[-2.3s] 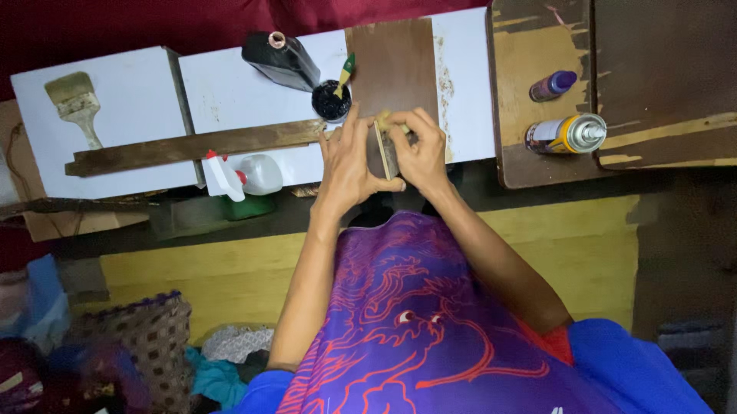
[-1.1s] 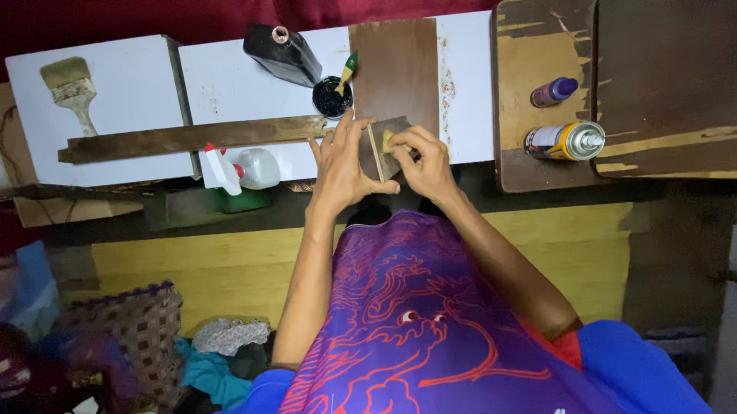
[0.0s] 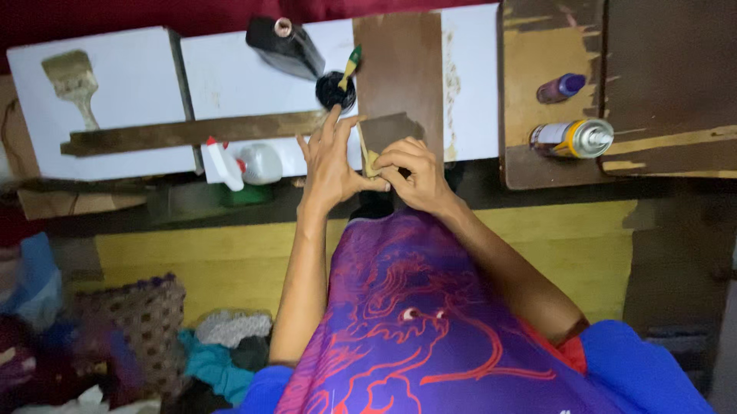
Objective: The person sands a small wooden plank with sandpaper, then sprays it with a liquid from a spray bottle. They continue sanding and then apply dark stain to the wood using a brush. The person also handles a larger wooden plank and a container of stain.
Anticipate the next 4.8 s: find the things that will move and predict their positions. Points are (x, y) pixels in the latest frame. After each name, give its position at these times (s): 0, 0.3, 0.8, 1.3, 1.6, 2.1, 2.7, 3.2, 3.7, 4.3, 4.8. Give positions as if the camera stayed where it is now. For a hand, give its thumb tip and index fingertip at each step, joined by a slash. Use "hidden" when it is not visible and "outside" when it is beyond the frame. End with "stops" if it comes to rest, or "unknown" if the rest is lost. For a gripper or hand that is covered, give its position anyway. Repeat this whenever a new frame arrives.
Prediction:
small dark wooden plank: (390, 138) (377, 143) (371, 149) (370, 151) (375, 152) (371, 153) (379, 151) (378, 152) (373, 152) stops
small yellowish sanding pad: (373, 162) (357, 163) (341, 180) (351, 180) (360, 179) (363, 173) (365, 179) (366, 178) (388, 151) (402, 121) (388, 122)
left hand: (389, 189)/(360, 117) (374, 192)/(342, 123) (364, 201)/(330, 135) (368, 199)/(324, 138) (368, 205)/(329, 145) (367, 203)/(324, 146) (376, 199)/(332, 144) (373, 197)/(328, 141) (370, 199)/(330, 147) stops
right hand: (382, 168)/(380, 168) (366, 169)/(363, 169) (351, 183)/(349, 183) (364, 184)/(360, 185) (368, 182)/(365, 180) (370, 179)/(367, 175) (375, 185)/(370, 185) (374, 184)/(371, 184) (399, 154)/(393, 156) (404, 120)/(399, 121) (396, 123)/(391, 120)

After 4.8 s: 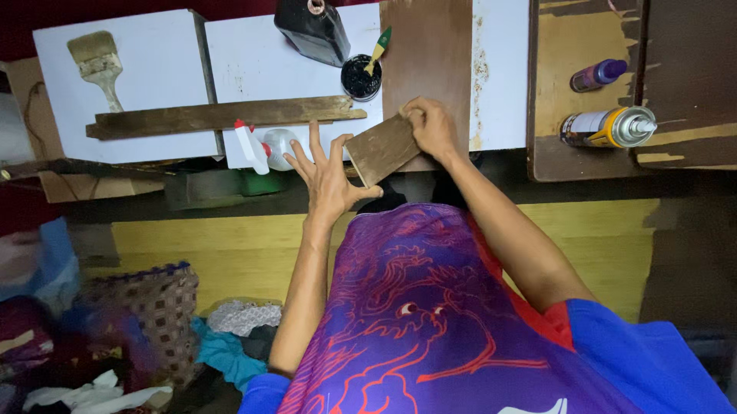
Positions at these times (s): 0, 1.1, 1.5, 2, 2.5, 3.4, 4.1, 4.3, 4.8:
small dark wooden plank: (389, 145) (426, 150) (423, 148) (429, 148) (476, 120) (468, 117) (468, 116) (466, 114) (459, 109)
small yellowish sanding pad: (407, 113) (441, 129) (441, 125) (439, 127) (482, 107) (478, 97) (472, 103) (474, 104) (474, 110)
left hand: (384, 194)/(347, 136) (421, 200)/(407, 134) (425, 197)/(403, 131) (434, 183)/(424, 112) (483, 161)/(465, 83) (473, 161)/(457, 80) (479, 156)/(451, 78) (480, 153)/(450, 76) (469, 150)/(438, 77)
right hand: (415, 114)/(410, 111) (441, 129)/(443, 125) (439, 122)/(440, 120) (441, 129)/(441, 128) (478, 105)/(478, 104) (472, 93)/(473, 91) (467, 100)/(464, 97) (466, 106)/(464, 104) (471, 111)/(468, 108)

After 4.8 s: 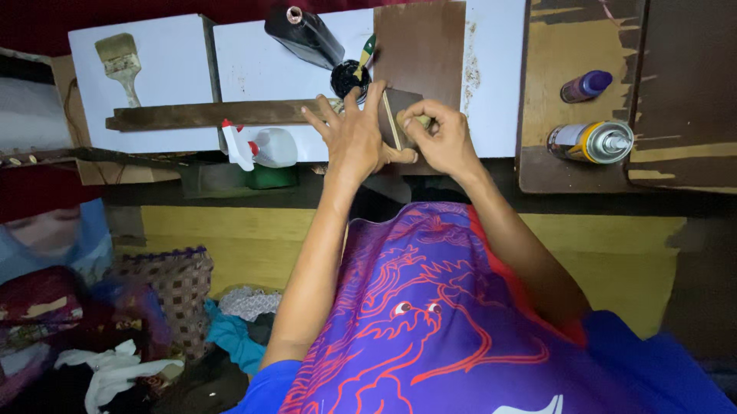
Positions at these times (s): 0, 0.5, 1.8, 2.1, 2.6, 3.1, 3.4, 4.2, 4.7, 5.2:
small yellowish sanding pad: (411, 121) (410, 119) (411, 114) (412, 115) (410, 139) stops
left hand: (410, 160)/(376, 86) (414, 162)/(378, 85) (426, 160)/(389, 84) (424, 165)/(392, 89) (420, 165)/(387, 86) (416, 166)/(386, 89) (418, 166)/(387, 87) (422, 165)/(385, 86) (422, 170)/(386, 96) (426, 168)/(382, 94)
right hand: (407, 121)/(405, 118) (406, 121)/(406, 119) (411, 119)/(409, 114) (411, 121)/(409, 116) (416, 143)/(414, 141) (421, 140)/(418, 137) (420, 145)/(416, 143) (417, 149)/(414, 148) (423, 146)/(417, 145) (418, 140)/(415, 140)

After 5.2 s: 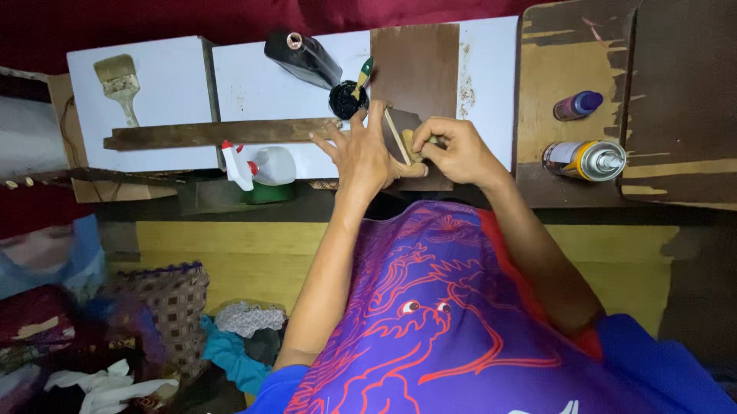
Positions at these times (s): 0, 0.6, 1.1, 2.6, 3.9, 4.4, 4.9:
small dark wooden plank: (402, 133) (402, 130) (404, 136) (405, 142) (406, 148) (415, 142) (417, 142)
small yellowish sanding pad: (410, 141) (414, 138) (434, 139) (428, 137) (446, 148) (451, 135) (457, 128)
left hand: (425, 175)/(379, 103) (426, 169)/(373, 99) (426, 177)/(378, 108) (430, 176)/(379, 113) (436, 179)/(389, 124) (455, 156)/(386, 125) (457, 154)/(387, 128)
right hand: (417, 148)/(414, 148) (413, 147)/(419, 146) (423, 147)/(423, 145) (416, 142)/(416, 133) (434, 147)/(431, 146) (439, 139)/(434, 138) (440, 134)/(437, 133)

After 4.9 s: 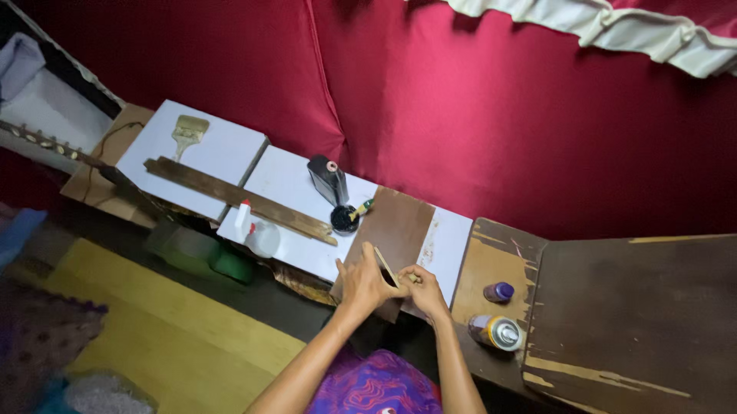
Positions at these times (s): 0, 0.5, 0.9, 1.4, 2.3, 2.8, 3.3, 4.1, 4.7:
small dark wooden plank: (387, 269) (384, 269) (374, 262) (368, 264) (378, 264) (377, 263) (375, 266) (372, 264) (370, 260)
small yellowish sanding pad: (412, 278) (407, 283) (394, 291) (392, 284) (399, 296) (398, 293) (401, 295) (397, 291) (395, 295)
left hand: (410, 290)/(371, 250) (396, 299)/(376, 249) (387, 297)/(369, 246) (378, 295)/(361, 244) (391, 294)/(375, 243) (390, 291)/(371, 243) stops
right hand: (400, 277)/(398, 275) (397, 280)/(396, 278) (391, 288)/(387, 286) (384, 280)/(383, 279) (389, 295)/(388, 288) (392, 290)/(391, 286) (395, 291)/(392, 286) (393, 291)/(390, 284) (385, 296)/(388, 286)

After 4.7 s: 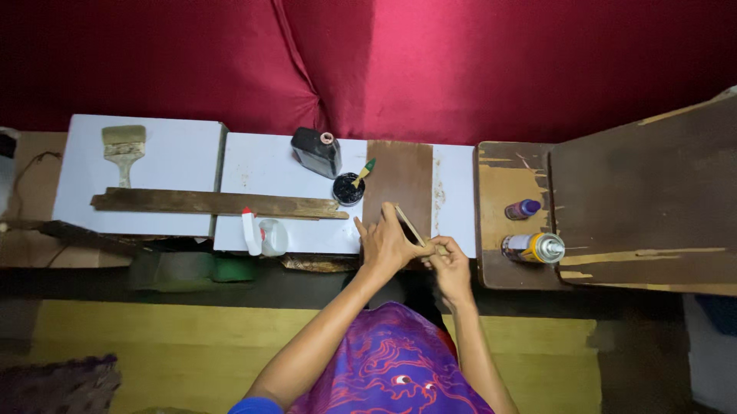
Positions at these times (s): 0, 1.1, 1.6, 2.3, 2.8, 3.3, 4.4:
small yellowish sanding pad: (438, 248) (441, 249) (436, 246) (435, 245) (422, 235) stops
left hand: (436, 249)/(394, 210) (434, 245)/(393, 210) (435, 247)/(391, 210) (429, 242)/(385, 207) (424, 253)/(389, 208) (402, 263)/(384, 210) (416, 265)/(391, 209)
right hand: (428, 253)/(428, 243) (431, 246)/(430, 239) (426, 247)/(426, 241) (422, 243)/(422, 240) (421, 236)/(418, 232) (411, 233)/(408, 233) (416, 231)/(415, 232)

